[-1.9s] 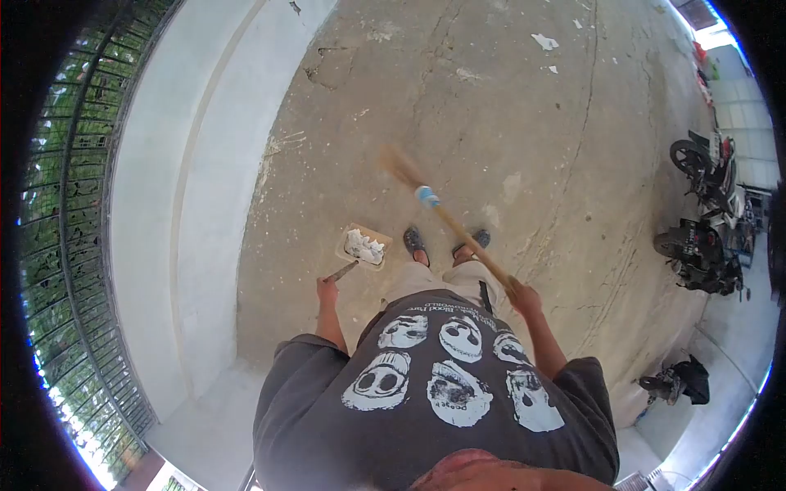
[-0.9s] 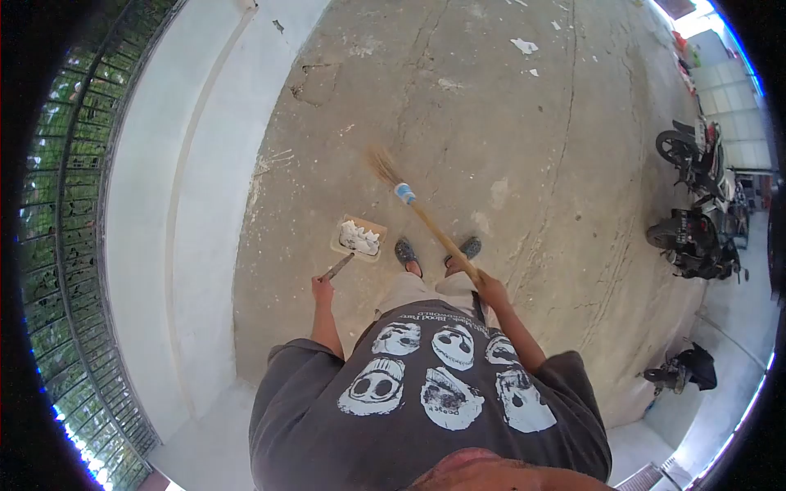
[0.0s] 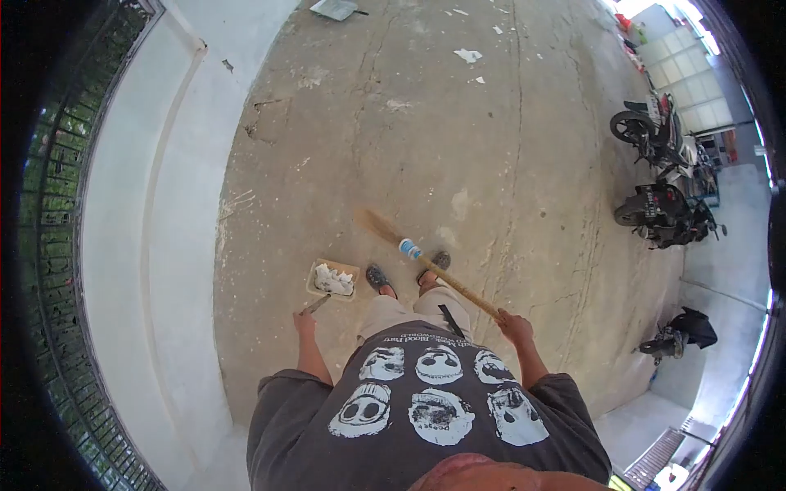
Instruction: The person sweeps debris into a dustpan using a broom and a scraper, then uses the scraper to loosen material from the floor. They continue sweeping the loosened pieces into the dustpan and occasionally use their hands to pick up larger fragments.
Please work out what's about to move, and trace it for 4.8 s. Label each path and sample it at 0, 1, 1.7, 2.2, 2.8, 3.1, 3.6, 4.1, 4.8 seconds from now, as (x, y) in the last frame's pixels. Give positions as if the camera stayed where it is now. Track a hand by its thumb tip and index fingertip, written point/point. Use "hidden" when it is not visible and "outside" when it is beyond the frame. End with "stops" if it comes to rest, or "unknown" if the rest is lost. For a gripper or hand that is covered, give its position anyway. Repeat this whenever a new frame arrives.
straw broom with bamboo handle: (435, 269) (434, 224) (517, 220) (466, 179) (500, 221) (498, 215) (522, 178) (514, 227) (514, 213)
beige long-handled dustpan: (333, 281) (346, 267) (370, 272) (399, 241) (419, 228) (428, 231) (435, 234) (429, 230) (428, 215)
left hand: (306, 309)/(304, 312) (310, 310)/(308, 313) (335, 310)/(336, 315) (356, 294)/(361, 296) (372, 267)/(370, 272) (386, 256)/(378, 259) (388, 264)/(384, 268) (401, 252)/(391, 254) (413, 233)/(404, 236)
right hand: (499, 322)/(503, 313) (486, 280)/(490, 265) (553, 283)/(555, 273) (507, 229)/(504, 218) (537, 276)/(543, 275) (537, 284)/(543, 285) (531, 230)/(536, 231) (541, 297)/(546, 300) (549, 270)/(555, 269)

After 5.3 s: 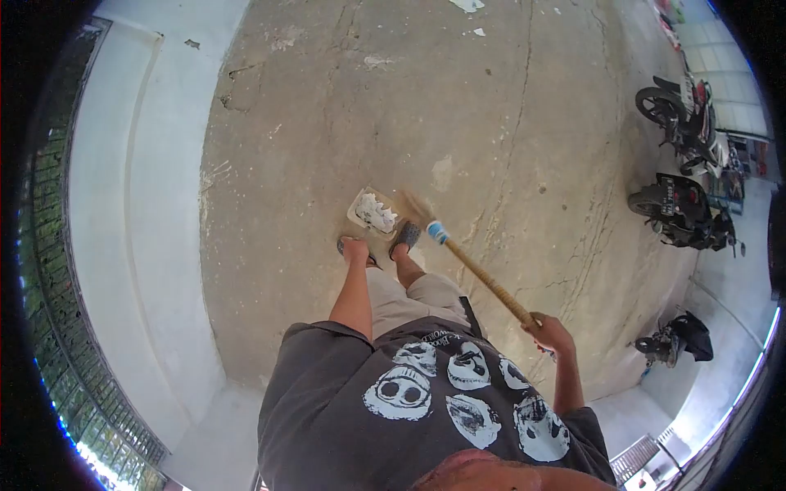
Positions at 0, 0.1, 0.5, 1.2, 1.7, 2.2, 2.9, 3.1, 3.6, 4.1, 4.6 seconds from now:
straw broom with bamboo handle: (469, 263) (477, 237) (467, 209) (462, 219) (438, 260) (483, 251) (438, 350) (406, 365) (356, 326) (370, 363) (444, 377)
beige long-handled dustpan: (376, 214) (374, 216) (369, 222) (365, 224) (360, 230) (364, 232) (358, 225) (359, 221) (366, 222) (365, 231) (370, 252)
left hand: (359, 238)/(347, 239) (356, 243)/(343, 244) (356, 251)/(345, 252) (346, 256)/(335, 260) (351, 258)/(342, 258) (340, 254)/(334, 253) (333, 224)/(330, 215) (340, 229)/(335, 220) (344, 229)/(342, 220) (342, 232)/(338, 224) (336, 243)/(332, 238)
right hand: (524, 327)/(529, 320) (525, 310)/(530, 303) (502, 276)/(511, 269) (513, 288)/(520, 279) (489, 303)/(498, 299) (517, 319)/(521, 319) (404, 393)/(401, 396) (374, 396)/(371, 399) (331, 384)/(332, 384) (353, 433)/(351, 426) (417, 396)/(409, 400)

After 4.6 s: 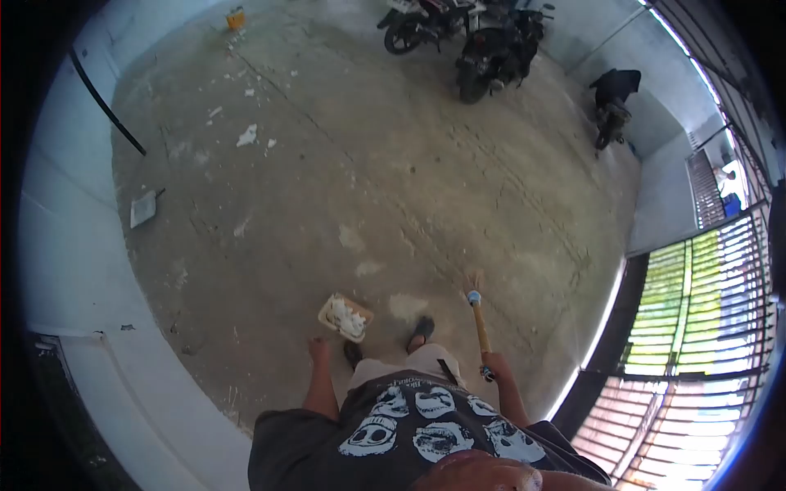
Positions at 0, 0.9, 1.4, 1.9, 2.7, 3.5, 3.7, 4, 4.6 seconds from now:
straw broom with bamboo handle: (479, 323) (508, 261) (537, 273) (532, 244) (531, 223) (549, 224) (529, 244) (521, 220) (486, 88)
beige long-handled dustpan: (345, 318) (431, 265) (452, 233) (460, 217) (460, 221) (449, 220) (433, 219) (406, 207) (373, 196)
left hand: (321, 335)/(317, 336) (403, 278)/(401, 282) (434, 239)/(429, 242) (451, 224)/(447, 225) (454, 225)/(449, 230) (417, 226)/(414, 234) (405, 235)/(405, 231) (396, 216)/(395, 221) (370, 214)/(374, 218)
right hand: (482, 355)/(483, 363) (519, 308)/(521, 306) (540, 309)/(541, 314) (545, 283)/(549, 285) (549, 252)/(548, 255) (556, 250)/(555, 257) (526, 265)/(526, 273) (519, 219)/(514, 225) (515, 80)/(493, 84)

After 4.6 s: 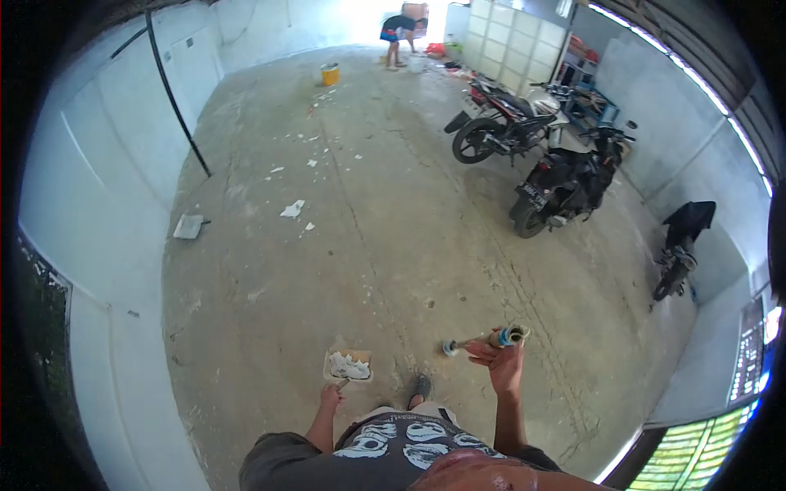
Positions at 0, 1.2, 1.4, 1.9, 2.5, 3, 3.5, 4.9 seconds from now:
straw broom with bamboo handle: (479, 342) (410, 301) (391, 278) (334, 229) (304, 227) (290, 193) (298, 178) (294, 191)
beige long-handled dustpan: (348, 366) (335, 357) (324, 354) (295, 323) (277, 324) (277, 314) (268, 258) (240, 219)
left hand: (335, 385)/(339, 387) (326, 379)/(330, 378) (315, 368)/(320, 368) (285, 350)/(289, 349) (280, 350)/(282, 349) (275, 332)/(280, 331) (258, 283)/(260, 283) (229, 229)/(232, 231)
right hand: (525, 344)/(496, 332) (406, 306)/(408, 300) (386, 284)/(390, 280) (343, 237)/(346, 230) (312, 235)/(310, 228) (296, 200)/(292, 199) (298, 183)/(297, 185) (295, 184)/(293, 191)

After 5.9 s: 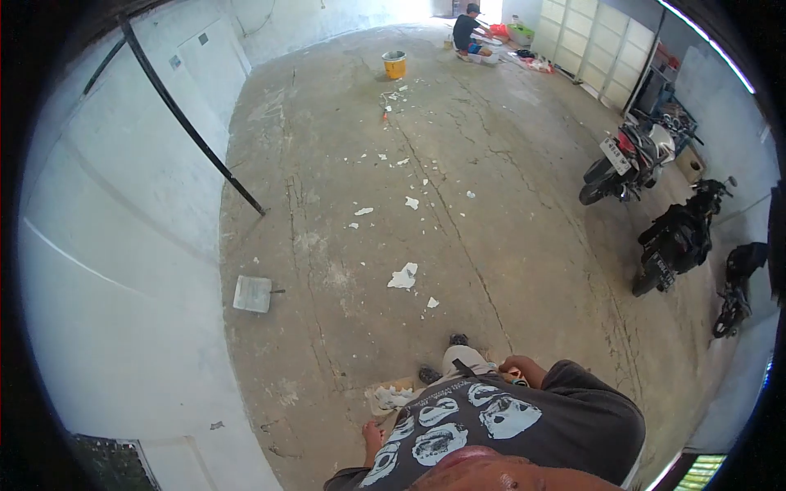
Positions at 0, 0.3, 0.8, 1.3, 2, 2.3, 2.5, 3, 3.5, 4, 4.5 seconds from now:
straw broom with bamboo handle: (511, 374) (515, 376) (515, 375) hidden hidden hidden hidden (510, 371) (515, 352) (480, 269) (453, 250)
beige long-handled dustpan: (391, 396) (394, 396) (388, 373) (391, 373) (395, 390) (393, 386) (388, 382) (386, 369) (385, 342) (371, 312) (364, 284)
left hand: (372, 418)/(373, 417) (383, 416)/(382, 413) (376, 404)/(377, 402) (373, 403)/(376, 402) (384, 413)/(383, 410) (382, 412)/(380, 407) (379, 408)/(377, 405) (374, 393)/(377, 393) (370, 370)/(371, 372) (369, 335)/(370, 337) (362, 311)/(359, 313)
right hand: (498, 371)/(505, 376) (500, 374)/(509, 378) (503, 373)/(508, 375) (503, 366)/(508, 365) (499, 359)/(507, 359) (500, 361)/(504, 358) (501, 363)/(503, 357) (498, 366)/(509, 367) (496, 350)/(502, 353) (490, 284)/(498, 281) (474, 270)/(481, 272)

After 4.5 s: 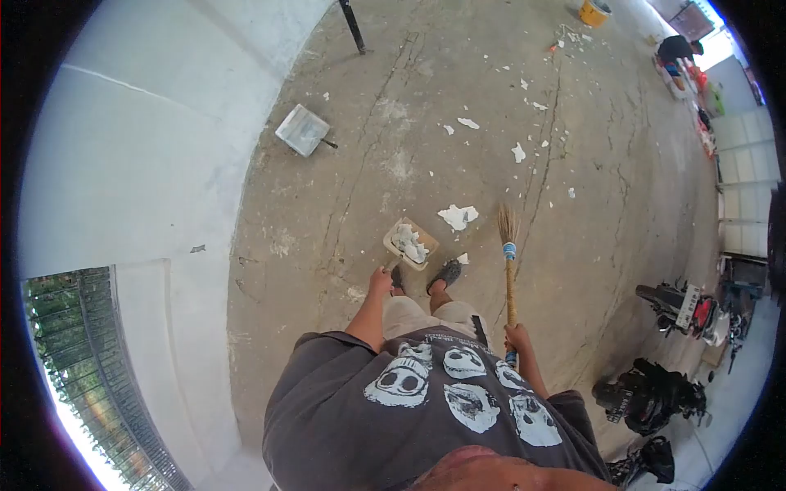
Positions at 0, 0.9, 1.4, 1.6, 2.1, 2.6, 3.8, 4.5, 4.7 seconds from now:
straw broom with bamboo handle: (511, 288) (432, 291) (415, 301) (436, 298) (461, 327) (434, 319) (376, 280) (411, 280) (388, 285)
beige long-handled dustpan: (410, 243) (389, 239) (381, 237) (383, 237) (389, 236) (382, 230) (367, 222) (353, 238) (352, 240)
large white plaster flake: (458, 216) (438, 217) (412, 225) (411, 227) (411, 227) (411, 227) (411, 227) (411, 227) (387, 218)
left hand: (389, 272)/(387, 267) (390, 259)/(389, 259) (382, 259)/(379, 258) (375, 256)/(373, 255) (365, 246)/(363, 240) (358, 245)/(359, 239) (353, 235)/(350, 235) (330, 259)/(327, 259) (336, 259)/(332, 259)
right hand: (507, 327)/(511, 332) (427, 349)/(442, 344) (426, 373)/(436, 368) (435, 364)/(447, 359) (444, 377)/(452, 376) (413, 358)/(423, 354) (391, 352)/(404, 338) (412, 338)/(428, 325) (397, 340)/(412, 328)

